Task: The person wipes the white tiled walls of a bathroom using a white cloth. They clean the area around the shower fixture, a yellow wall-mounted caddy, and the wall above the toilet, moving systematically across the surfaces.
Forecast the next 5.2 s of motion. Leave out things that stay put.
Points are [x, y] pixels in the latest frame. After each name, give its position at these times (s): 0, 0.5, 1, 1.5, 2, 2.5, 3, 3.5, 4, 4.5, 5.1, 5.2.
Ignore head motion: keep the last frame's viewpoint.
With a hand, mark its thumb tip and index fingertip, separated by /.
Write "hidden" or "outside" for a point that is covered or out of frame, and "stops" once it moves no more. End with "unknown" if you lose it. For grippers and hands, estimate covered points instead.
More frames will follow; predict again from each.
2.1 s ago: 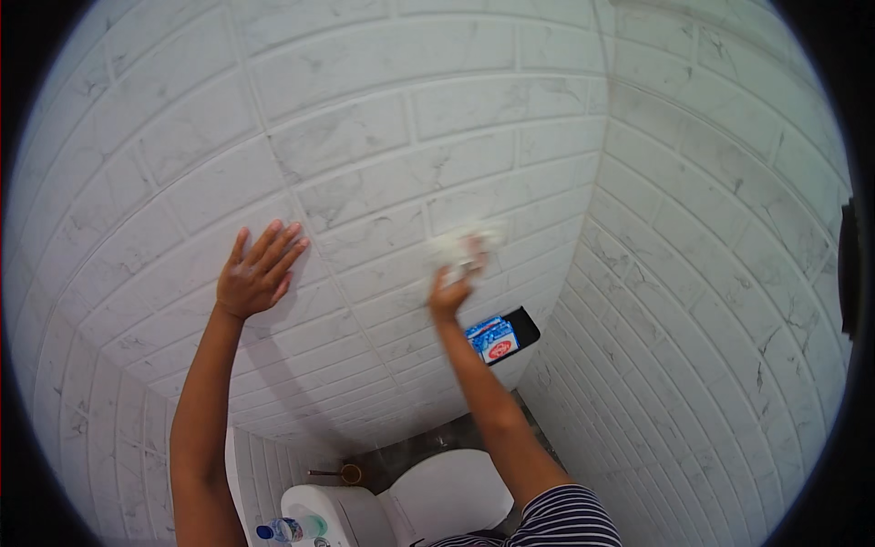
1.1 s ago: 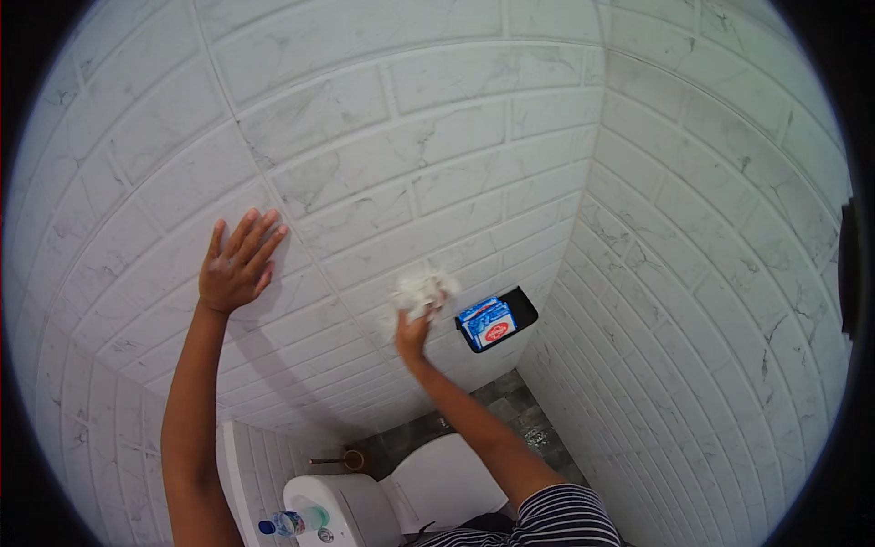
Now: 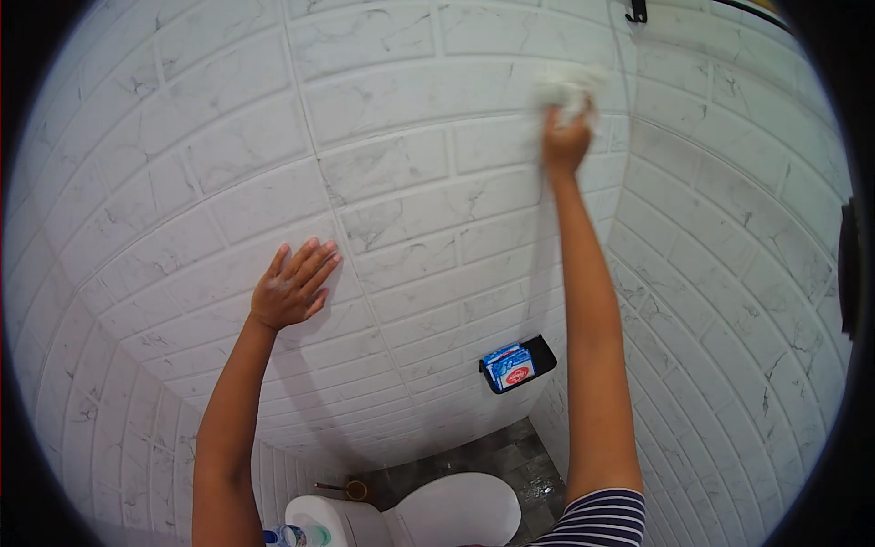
crumpled white cloth: [569, 94] [553, 230] [402, 144] [544, 105] [425, 252] [604, 232] [458, 335] [446, 317] [447, 484] [352, 534] [498, 499] [517, 489]
right hand: [550, 109]/[579, 97] [531, 238]/[554, 228] [380, 182]/[399, 137] [529, 132]/[555, 111] [436, 265]/[439, 245] [574, 237]/[598, 232] [444, 342]/[474, 326] [444, 335]/[458, 305] [445, 481]/[455, 462] [372, 515]/[353, 511] [537, 502]/[554, 484] [616, 486]/[632, 468]

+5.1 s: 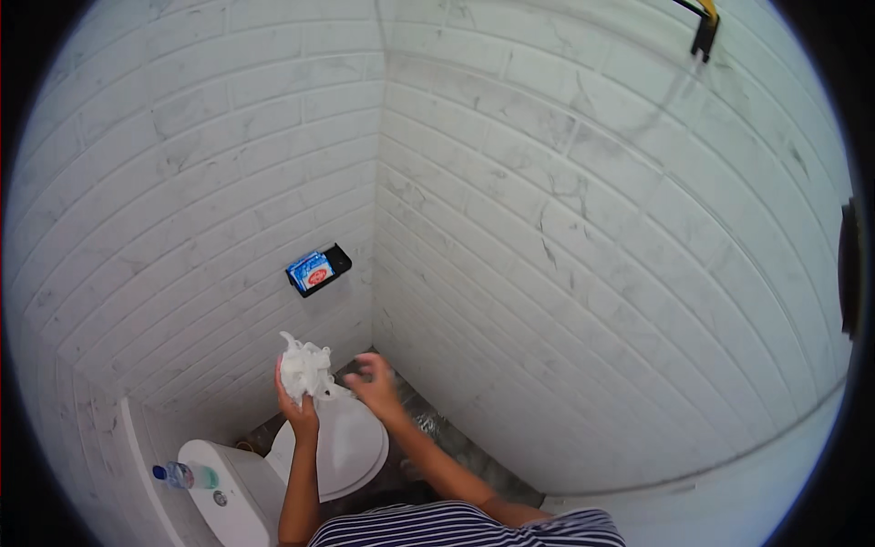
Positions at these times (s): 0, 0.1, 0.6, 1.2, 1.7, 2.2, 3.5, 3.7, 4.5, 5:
crumpled white cloth: [308, 369] [321, 358] [315, 256] [230, 200] [260, 50] [371, 74] [338, 131] [346, 137] [636, 140] [401, 95]
left hand: [308, 392]/[280, 361] [323, 371]/[298, 348] [313, 261]/[287, 251] [221, 207]/[208, 187] [266, 64]/[263, 40] [364, 81]/[374, 74] [325, 145]/[331, 131] [339, 140]/[346, 129] [634, 152]/[633, 150] [429, 96]/[407, 88]
right hand: [348, 374]/[360, 357] [417, 351]/[429, 333] [565, 295]/[568, 282] [574, 296]/[570, 277] [508, 234]/[505, 215] [499, 243]/[495, 240] [501, 251]/[494, 248] [501, 254]/[495, 253] [639, 299]/[634, 290] [622, 325]/[648, 320]

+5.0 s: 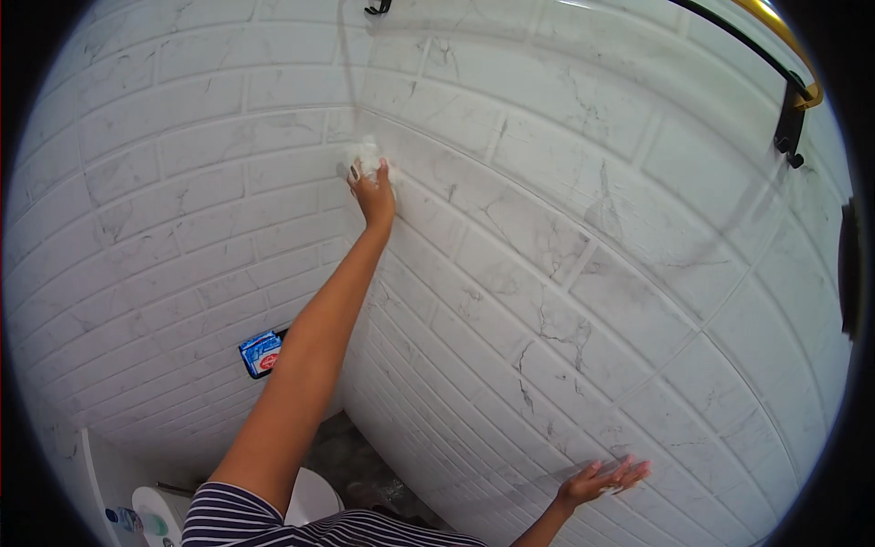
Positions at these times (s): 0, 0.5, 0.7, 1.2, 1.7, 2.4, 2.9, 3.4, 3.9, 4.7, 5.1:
crumpled white cloth: [364, 163] [547, 328] [439, 224] [429, 236] [394, 238] [387, 211] [390, 267] [384, 235] [490, 346] [445, 313] [351, 269]
left hand: [398, 166]/[373, 153] [539, 347]/[535, 344] [444, 253]/[435, 231] [437, 262]/[421, 237] [404, 255]/[377, 236] [401, 225]/[379, 210] [383, 252]/[389, 245] [378, 226]/[370, 220] [509, 365]/[500, 354] [459, 332]/[442, 309] [357, 273]/[337, 268]

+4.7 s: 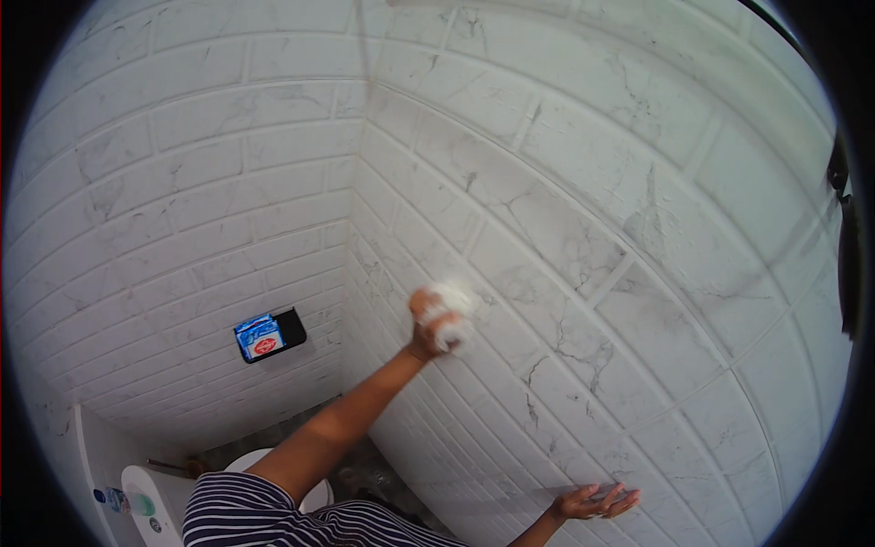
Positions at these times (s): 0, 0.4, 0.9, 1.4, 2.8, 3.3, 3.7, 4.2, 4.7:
crumpled white cloth: [453, 312] [356, 254] [457, 372] [368, 306] [374, 286] [495, 384] [458, 286] [440, 189] [546, 249]
left hand: [465, 333]/[450, 308] [362, 258]/[341, 252] [463, 392]/[460, 379] [383, 315]/[362, 306] [394, 298]/[371, 293] [503, 404]/[503, 388] [481, 311]/[460, 283] [454, 208]/[438, 182] [544, 267]/[551, 240]
right hand: [602, 489]/[625, 486] [600, 490]/[626, 488] [580, 456]/[605, 442] [578, 455]/[600, 442] [575, 451]/[593, 439] [572, 450]/[587, 437] stops

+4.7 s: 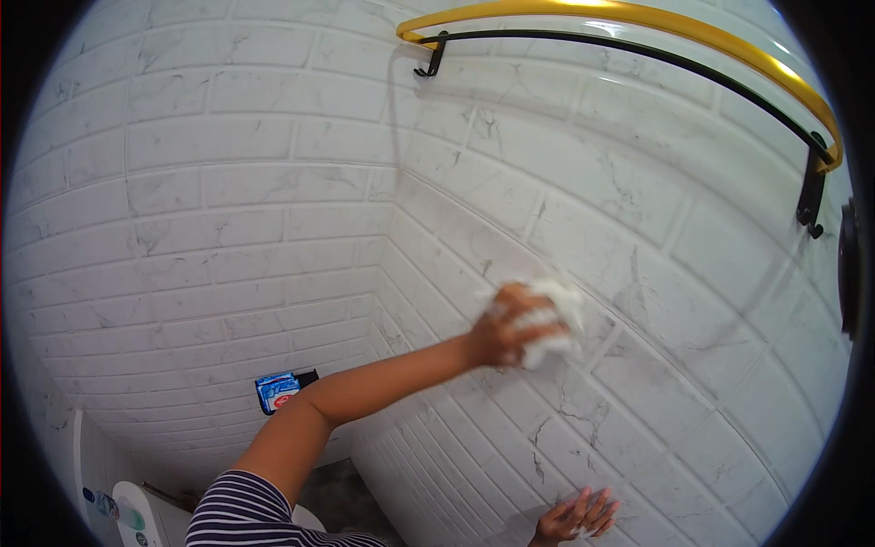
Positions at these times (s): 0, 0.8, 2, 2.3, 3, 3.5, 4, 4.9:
crumpled white cloth: [544, 320] [551, 219] [585, 302] [419, 164] [659, 373] [395, 181] [588, 381] [484, 329]
left hand: [543, 335]/[548, 311] [545, 235]/[555, 210] [573, 322]/[583, 308] [426, 171]/[407, 157] [635, 403]/[651, 395] [409, 188]/[394, 176] [576, 404]/[590, 385] [496, 359]/[492, 331]

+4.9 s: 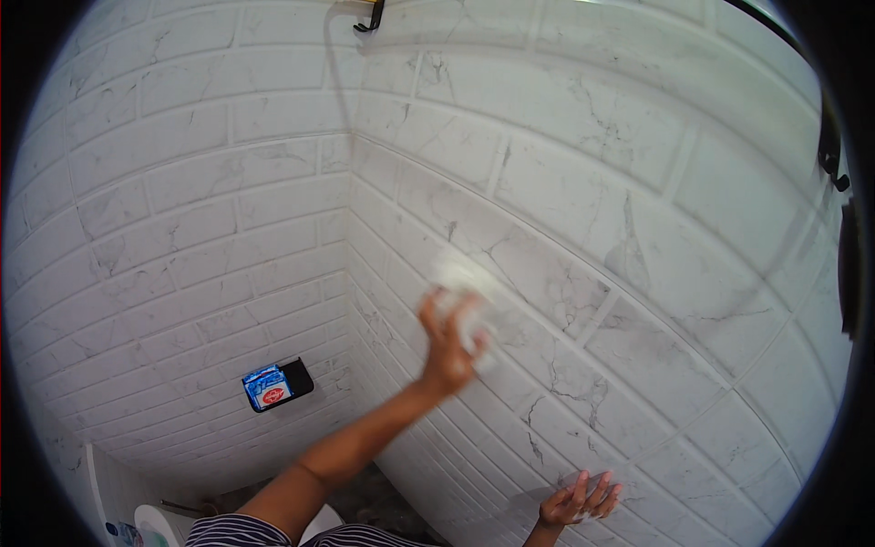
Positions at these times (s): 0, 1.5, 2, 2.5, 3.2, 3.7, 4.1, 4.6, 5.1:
crumpled white cloth: [463, 301] [445, 303] [364, 263] [513, 427] [391, 355] [428, 379] [362, 342] [493, 466] [368, 341]
left hand: [481, 334]/[473, 303] [457, 339]/[459, 320] [374, 274]/[355, 262] [510, 444]/[510, 435] [404, 368]/[377, 357] [438, 398]/[428, 382] [374, 350]/[355, 344] [491, 476]/[495, 476] [377, 348]/[360, 343]

